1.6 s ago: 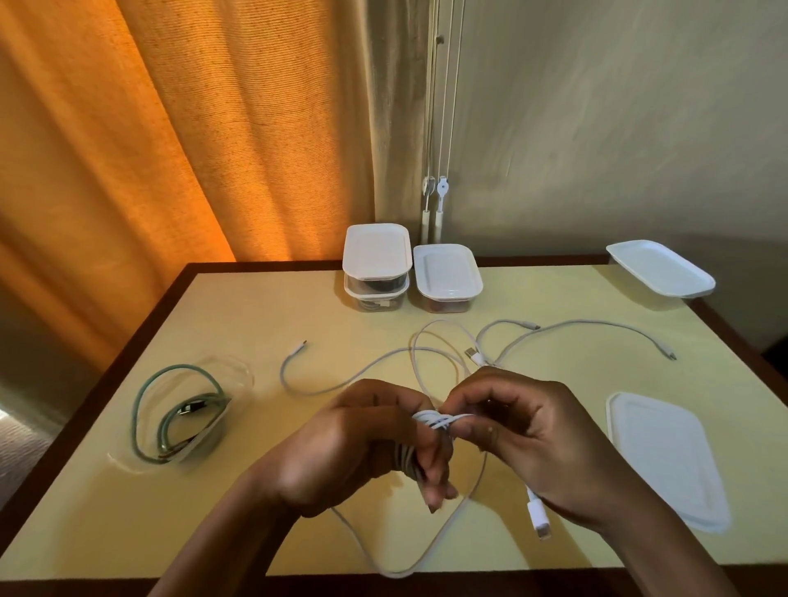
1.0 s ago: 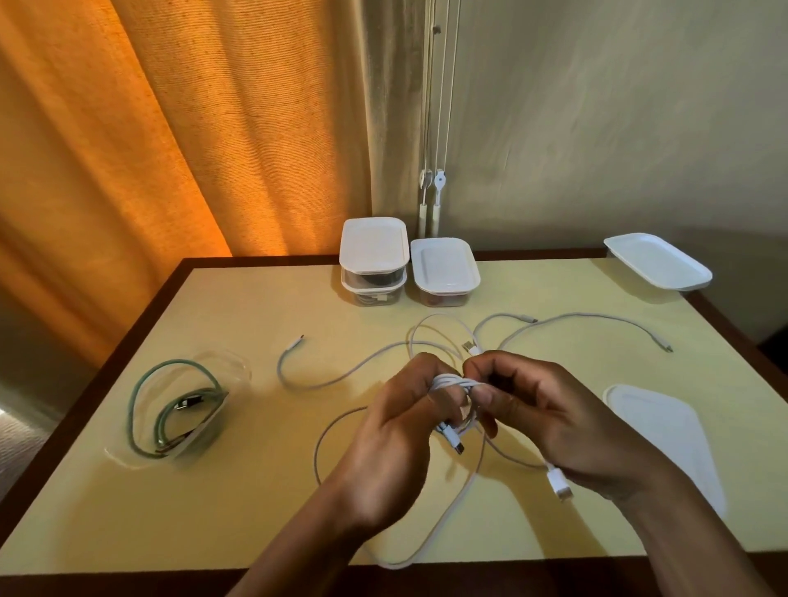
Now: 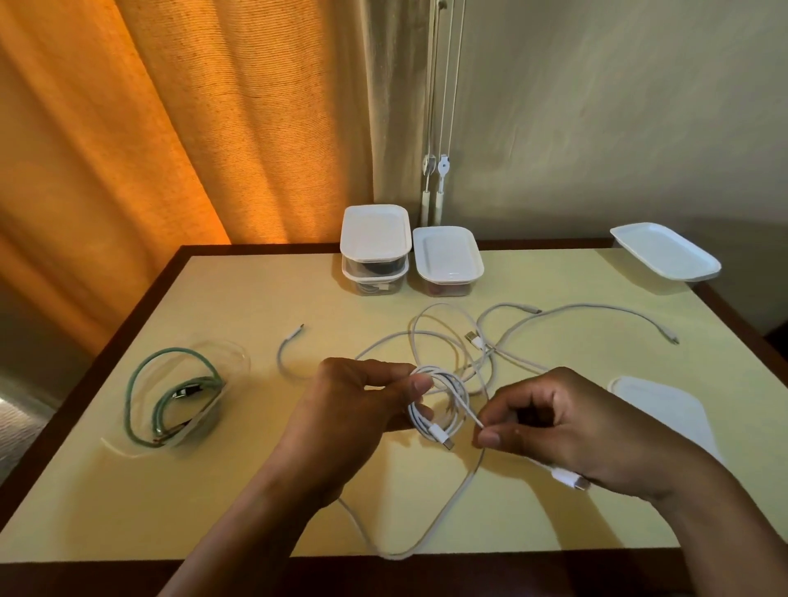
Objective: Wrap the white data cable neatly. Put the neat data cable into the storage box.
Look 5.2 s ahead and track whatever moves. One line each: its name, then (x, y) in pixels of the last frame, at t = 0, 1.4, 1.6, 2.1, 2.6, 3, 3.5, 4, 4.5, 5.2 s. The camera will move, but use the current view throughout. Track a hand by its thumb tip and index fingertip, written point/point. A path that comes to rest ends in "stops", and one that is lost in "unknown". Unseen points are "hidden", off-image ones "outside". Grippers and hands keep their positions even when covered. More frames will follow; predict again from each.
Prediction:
white data cable: (437, 402) (431, 378) (425, 378) (418, 362) (429, 373) (424, 365) (399, 347) (337, 338) (160, 374) (177, 409)
left hand: (427, 375)/(433, 383) (413, 357)/(422, 361) (405, 355)/(416, 357) (399, 349)/(408, 355) (411, 354)/(421, 357) (408, 354)/(418, 356) (378, 336)/(389, 348) (321, 337)/(328, 341) (145, 374)/(131, 371) (150, 388)/(148, 369)
right hand: (481, 435)/(476, 438) (426, 392)/(472, 325) (411, 396)/(418, 363) (443, 379)/(451, 349) (444, 368)/(443, 342) (395, 414)/(397, 361) (472, 348)/(467, 341) (361, 335)/(354, 344) (173, 367)/(192, 368) (195, 390)/(188, 396)

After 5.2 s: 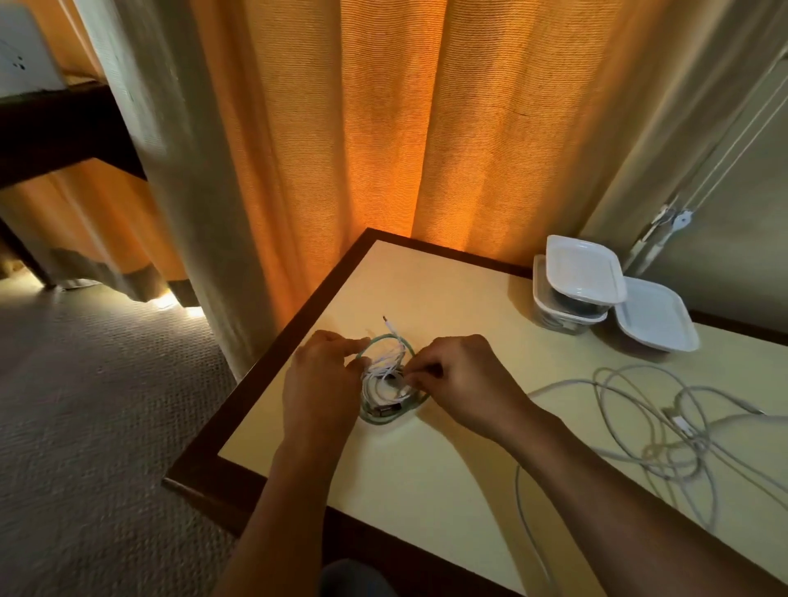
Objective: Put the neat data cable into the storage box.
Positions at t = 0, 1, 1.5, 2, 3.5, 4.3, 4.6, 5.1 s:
white data cable: (385, 384) (403, 407) (400, 406) (456, 379) (698, 475) hidden hidden hidden
green cable: (387, 391) (387, 391) (387, 391) (463, 375) (704, 482) (668, 506) hidden hidden
clear plastic storage box: (389, 391) (407, 412) (409, 406) (463, 381) (709, 486) (683, 505) (687, 511) (700, 499)
white plastic lid: outside outside outside outside outside (756, 486) (723, 475) (712, 482)
left hand: (363, 356)/(363, 338) (379, 377)/(381, 372) (375, 370)/(365, 384) (420, 330)/(429, 329) (646, 424)/(654, 428) (623, 411)/(654, 435) (632, 401)/(648, 427) (629, 431)/(637, 428)
right hand: (412, 374)/(402, 377) (436, 404)/(418, 409) (429, 415)/(430, 418) (459, 396)/(469, 391) outside (769, 545)/(699, 450) (716, 531)/(682, 450) (702, 497)/(673, 463)

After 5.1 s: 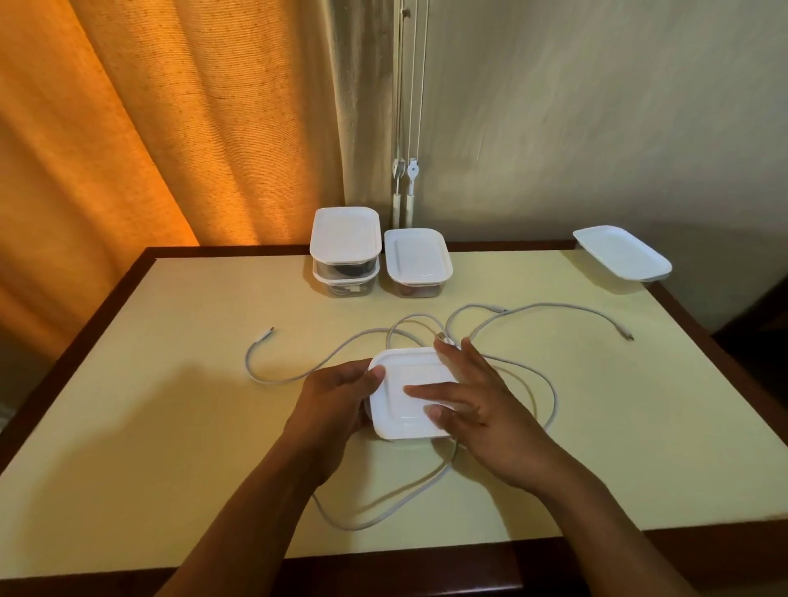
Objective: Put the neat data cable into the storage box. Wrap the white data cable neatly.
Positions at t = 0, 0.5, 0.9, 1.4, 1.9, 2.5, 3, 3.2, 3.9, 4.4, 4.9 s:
clear plastic storage box: (416, 409) (427, 387) (409, 396) (425, 270) (418, 262) stops
white plastic lid: (421, 391) (427, 372) (411, 379) (426, 254) (418, 235) stops
clear plastic storage box: (616, 273) (616, 273) (616, 273) (616, 273) (616, 273) (616, 273) (582, 267) (498, 284) (338, 476) (316, 455) (306, 408)
white plastic lid: (622, 252) (622, 252) (622, 252) (622, 252) (622, 252) (622, 252) (595, 246) (511, 253) (330, 462) (299, 441) (517, 383)
left hand: (377, 371)/(389, 365) (360, 342)/(383, 334) (382, 320)/(363, 383) (387, 249)/(385, 259) (397, 287)/(400, 271) (398, 285)/(413, 266) (409, 302)/(424, 279) (422, 256)/(412, 253) (255, 405)/(334, 394) (281, 406)/(338, 386) (256, 405)/(302, 376)
right hand: (423, 405)/(404, 386) (483, 330)/(457, 370) (463, 304)/(450, 312) (438, 235)/(447, 258) (427, 219)/(450, 231) (543, 242)/(549, 243) (605, 287)/(604, 278) (554, 312)/(554, 290) (316, 561)/(326, 436) (331, 502)/(312, 427) (594, 369)/(569, 355)

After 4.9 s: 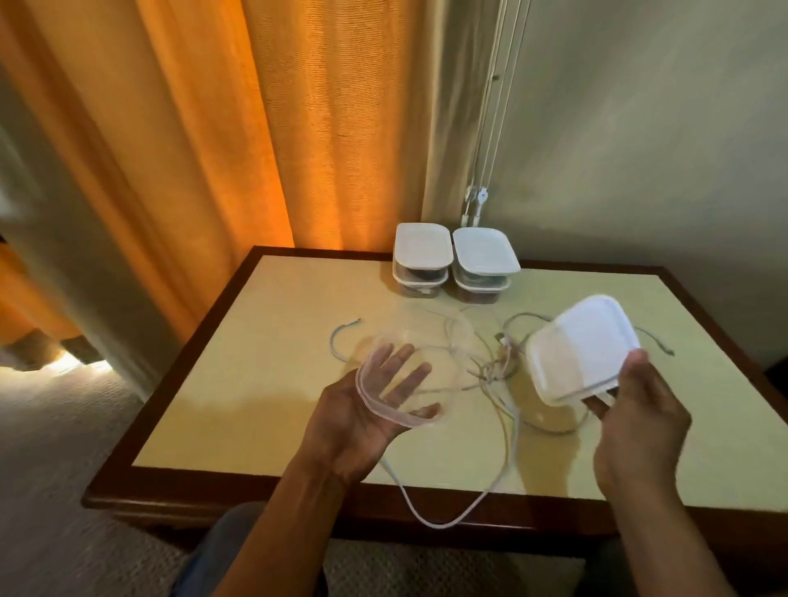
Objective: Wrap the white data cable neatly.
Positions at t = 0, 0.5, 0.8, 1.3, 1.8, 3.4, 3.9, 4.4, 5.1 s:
clear plastic storage box: (412, 367) (413, 388) (354, 365) (299, 374) stops
white plastic lid: (582, 350) (637, 380) (633, 393) (614, 376) stops
white data cable: (495, 364) (495, 364) (495, 364) (495, 364) (495, 364) (459, 311) (428, 282) (503, 213) (654, 1)
long white USB cable: (507, 412) (507, 412) (507, 412) (507, 412) (492, 383) outside outside outside outside
left hand: (379, 359)/(404, 346) (381, 360)/(392, 366) (319, 361)/(330, 367) (291, 375)/(258, 380) (417, 402)/(405, 379) outside outside outside outside/(313, 31)
right hand: (638, 355)/(618, 348) (652, 403)/(646, 411) (655, 407)/(643, 442) (631, 412)/(628, 436) (497, 388)/(493, 390) (710, 12)/(715, 12) outside outside outside

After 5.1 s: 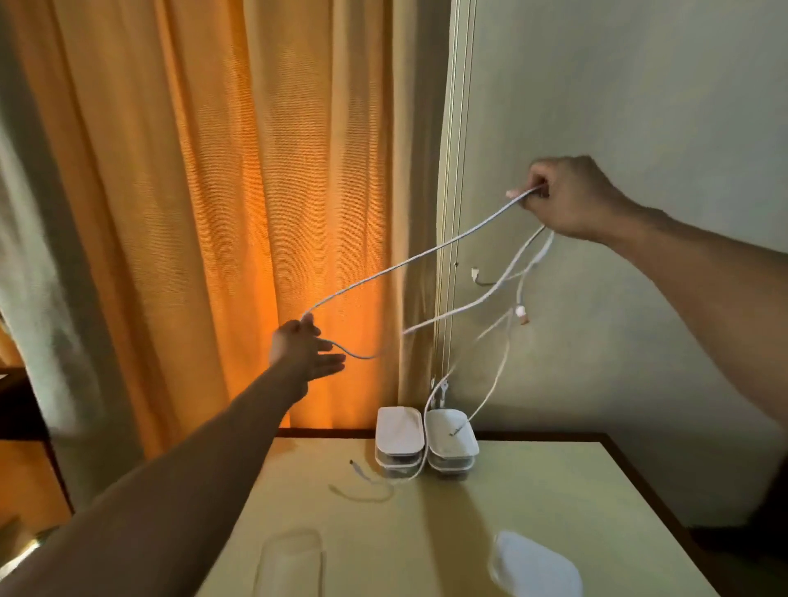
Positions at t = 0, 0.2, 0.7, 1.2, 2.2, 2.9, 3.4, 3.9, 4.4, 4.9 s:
white data cable: (511, 320) (575, 335) (515, 401) (484, 461) (515, 472) (498, 458) (509, 358) (530, 217) (496, 404) (556, 360)
long white USB cable: (437, 302) (448, 291) (425, 382) (448, 395) (471, 379) (459, 371) (426, 449) (459, 493) (451, 473) (454, 522)
left hand: (311, 318)/(322, 333) (285, 290)/(289, 295) (348, 255)/(341, 261) (433, 344)/(398, 313) (507, 389)/(505, 390) (476, 352)/(481, 358) (440, 421)/(439, 429) (488, 436)/(492, 453) (481, 359)/(494, 383) (442, 403)/(450, 419)
right hand: (512, 194)/(537, 201) (524, 247)/(545, 245) (470, 362)/(495, 312) (475, 331)/(467, 327) (474, 342)/(464, 333) (505, 479)/(503, 469) (524, 365)/(522, 356) (569, 217)/(563, 219) (496, 360)/(478, 325) (575, 285)/(558, 292)

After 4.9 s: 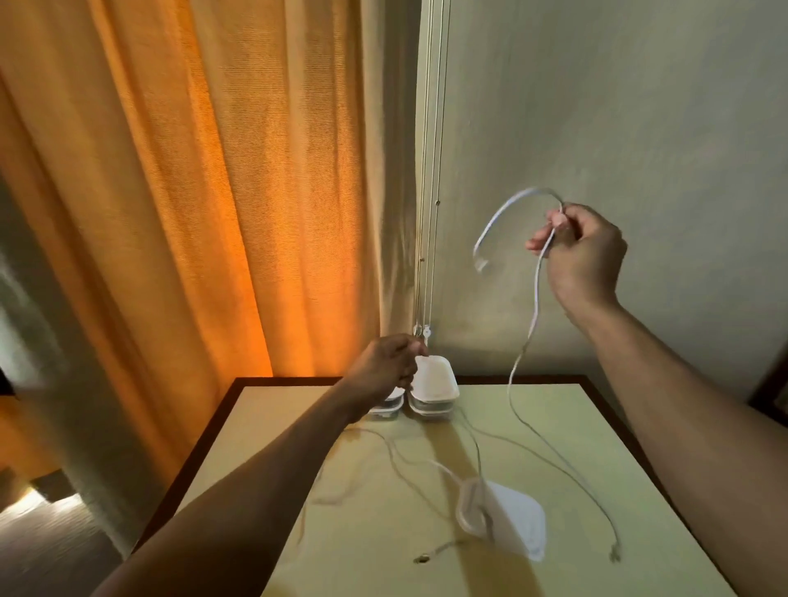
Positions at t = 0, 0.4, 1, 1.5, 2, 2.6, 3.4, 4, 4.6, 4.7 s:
white data cable: (537, 302) (506, 353) (462, 341) (462, 379) (439, 361) (451, 398) (427, 323) (447, 393) (397, 313) (385, 320)
left hand: (416, 347)/(424, 363) (440, 294)/(415, 297) (428, 308)/(446, 299) (440, 378)/(447, 394) (443, 349)/(477, 357) (436, 410)/(453, 424) (431, 314)/(462, 311) (433, 387)/(438, 416) (390, 298)/(419, 284) (379, 308)/(406, 299)
right hand: (560, 218)/(542, 226) (493, 273)/(478, 276) (467, 333)/(471, 356) (467, 375)/(467, 376) (436, 354)/(432, 369) (471, 378)/(475, 376) (447, 352)/(439, 373) (486, 352)/(484, 355) (433, 391)/(433, 421) (428, 404)/(435, 437)

